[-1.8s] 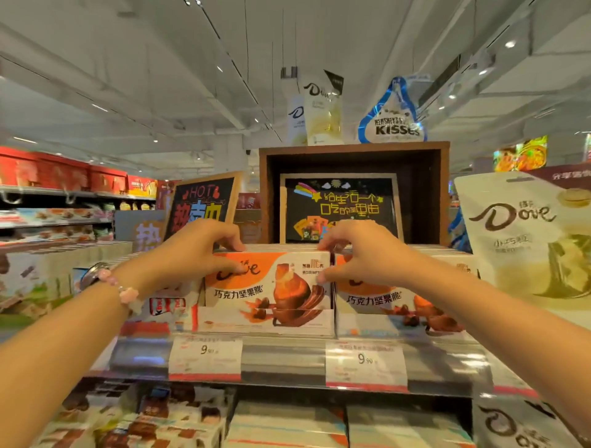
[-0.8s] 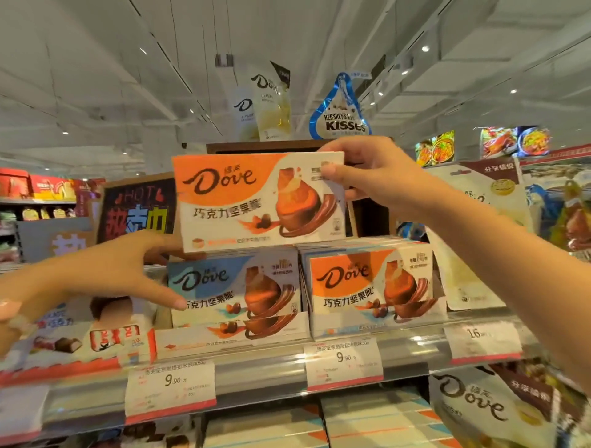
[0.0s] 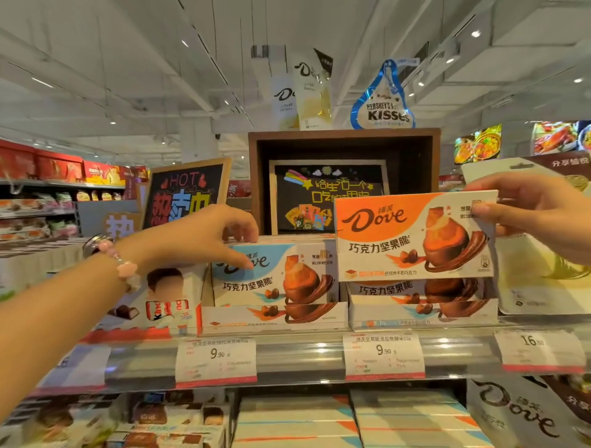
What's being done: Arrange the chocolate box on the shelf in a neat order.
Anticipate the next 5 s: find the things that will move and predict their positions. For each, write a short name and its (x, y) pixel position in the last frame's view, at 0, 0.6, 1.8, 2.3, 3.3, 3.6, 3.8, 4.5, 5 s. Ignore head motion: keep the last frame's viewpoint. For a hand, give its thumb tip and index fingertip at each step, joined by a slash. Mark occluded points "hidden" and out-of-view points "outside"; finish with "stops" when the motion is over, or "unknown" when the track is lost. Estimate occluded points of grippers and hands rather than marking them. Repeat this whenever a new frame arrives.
orange Dove chocolate box: (416, 236) (405, 233) (418, 285) stops
blue Dove chocolate box: hidden hidden hidden hidden hidden hidden hidden (398, 228) (371, 165)
left hand: (258, 265)/(261, 243) (253, 274)/(252, 266) (256, 281)/(247, 266) (301, 280)/(301, 251) (357, 239)/(357, 242) (357, 238)/(357, 241) (358, 238)/(356, 244) (362, 200)/(363, 188) (240, 286)/(233, 258)
right hand: (497, 216)/(457, 195) (490, 215)/(447, 193) (493, 270)/(464, 250) (420, 259)/(402, 240) (398, 236)/(394, 241) (395, 236)/(392, 244) (393, 236)/(394, 244) (400, 220)/(394, 214) (381, 147)/(382, 129)

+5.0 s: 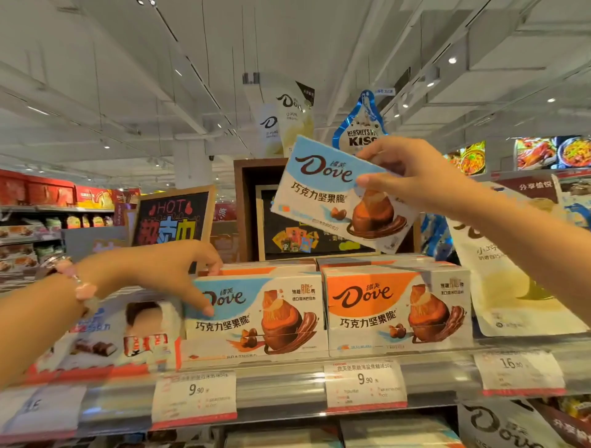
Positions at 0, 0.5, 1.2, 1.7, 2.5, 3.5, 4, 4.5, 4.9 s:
blue Dove chocolate box: (346, 194) (261, 238) hidden hidden hidden hidden hidden hidden hidden
orange Dove chocolate box: hidden hidden hidden (255, 269) (322, 186) (384, 203) (378, 208) (375, 236) (386, 235)
left hand: (219, 318)/(214, 288) (210, 315)/(196, 254) (208, 305)/(216, 278) (202, 313)/(207, 277) (284, 279)/(286, 256) (347, 266)/(350, 274) (339, 285)/(323, 235) (327, 285)/(325, 230) (331, 286)/(330, 203)
right hand: (354, 177)/(355, 160) (264, 225)/(268, 204) (275, 242)/(268, 245) (278, 271)/(277, 268) (343, 162)/(343, 165) (412, 183)/(408, 179) (409, 192)/(405, 188) (397, 217)/(387, 214) (405, 210)/(395, 206)

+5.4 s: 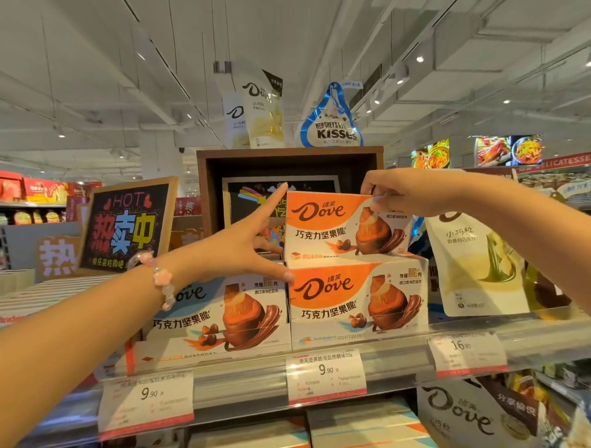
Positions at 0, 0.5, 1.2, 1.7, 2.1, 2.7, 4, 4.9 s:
orange Dove chocolate box: (349, 227) (347, 228) (353, 227) (341, 250) (342, 250) hidden hidden hidden
blue Dove chocolate box: hidden hidden hidden hidden hidden hidden (221, 180) (223, 264)
left hand: (296, 274)/(288, 180) (295, 275)/(290, 183) (298, 276)/(292, 190) (302, 279)/(304, 228) (300, 279)/(304, 261) (300, 278)/(305, 253) (159, 306)/(174, 260) (159, 298)/(189, 267)
right hand: (370, 203)/(363, 200) (364, 201)/(344, 195) (365, 198)/(346, 196) (359, 242)/(337, 232) (350, 235)/(337, 242) (332, 247)/(326, 250) (245, 148)/(244, 170) (216, 257)/(216, 262)

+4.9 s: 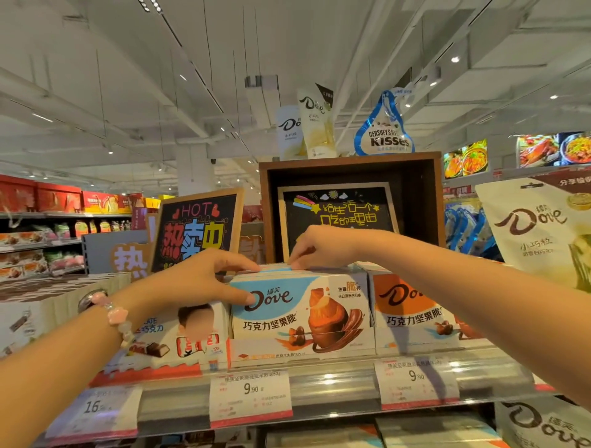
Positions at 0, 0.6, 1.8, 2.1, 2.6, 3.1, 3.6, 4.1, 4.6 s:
orange Dove chocolate box: hidden (294, 260) (435, 244) (437, 246) (444, 278) (442, 289) (437, 304) stops
left hand: (260, 300)/(272, 272) (258, 299)/(267, 274) (374, 287)/(392, 262) (359, 271)/(388, 260) (402, 272)/(405, 226) (397, 275)/(416, 243) (392, 291)/(402, 272) (406, 286)/(405, 270) (433, 277)/(429, 263)
right hand: (290, 262)/(288, 267) (301, 258)/(304, 264) (465, 223)/(452, 226) (469, 231)/(457, 229) (457, 253)/(452, 248) (452, 260)/(448, 255) (444, 278)/(406, 242) (443, 286)/(410, 274) (443, 299)/(404, 258)

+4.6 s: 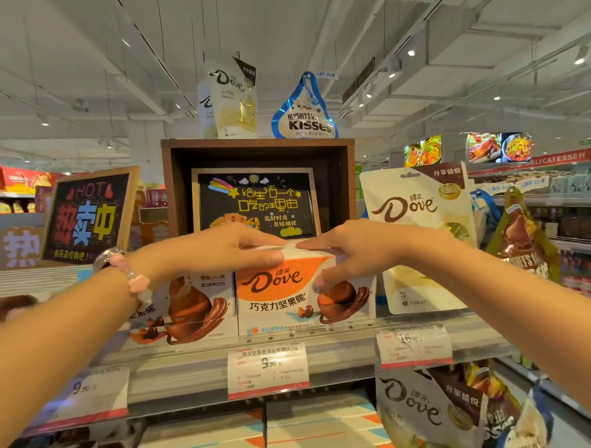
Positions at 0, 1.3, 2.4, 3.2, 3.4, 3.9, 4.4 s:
orange Dove chocolate box: (306, 292) (309, 277) stops
left hand: (289, 264)/(302, 250) (264, 285)/(261, 249) outside/(293, 439) outside outside outside outside
right hand: (311, 286)/(289, 245) (276, 277)/(271, 246) outside/(332, 442) outside/(332, 428) outside/(335, 433) outside/(340, 447) outside/(250, 442)

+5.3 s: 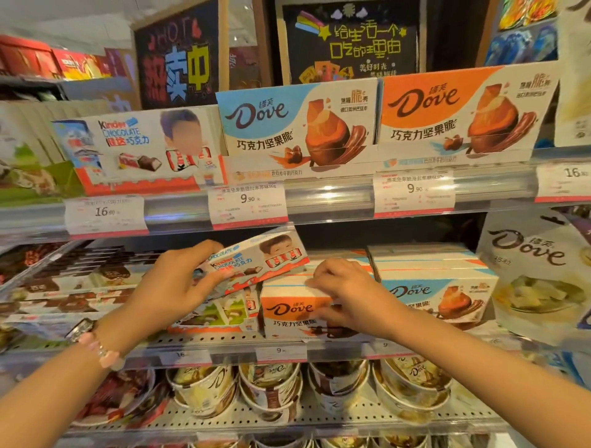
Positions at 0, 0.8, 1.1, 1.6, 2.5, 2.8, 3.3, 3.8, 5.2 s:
Kinder chocolate box: (252, 261) (180, 280) (123, 278) (41, 295) (66, 285) (93, 278) (194, 251) (217, 245) (155, 303)
green and white cow chocolate box: (220, 312) (220, 312) (220, 312) (220, 312) (220, 312) (220, 312) (214, 301) (205, 307) (75, 336)
left hand: (234, 272)/(232, 251) (150, 315)/(140, 269) (83, 335)/(83, 295) (55, 313)/(60, 288) (74, 319)/(89, 273) (86, 317)/(102, 270) (185, 311)/(188, 273) (194, 311)/(190, 291) (34, 347)/(39, 329)
right hand: (309, 312)/(299, 274) (247, 275)/(237, 242) (208, 274)/(199, 239) (154, 286)/(136, 256) (173, 280)/(151, 251) (196, 272)/(179, 243) (261, 253)/(262, 228) (271, 244)/(269, 227) (225, 291)/(221, 276)

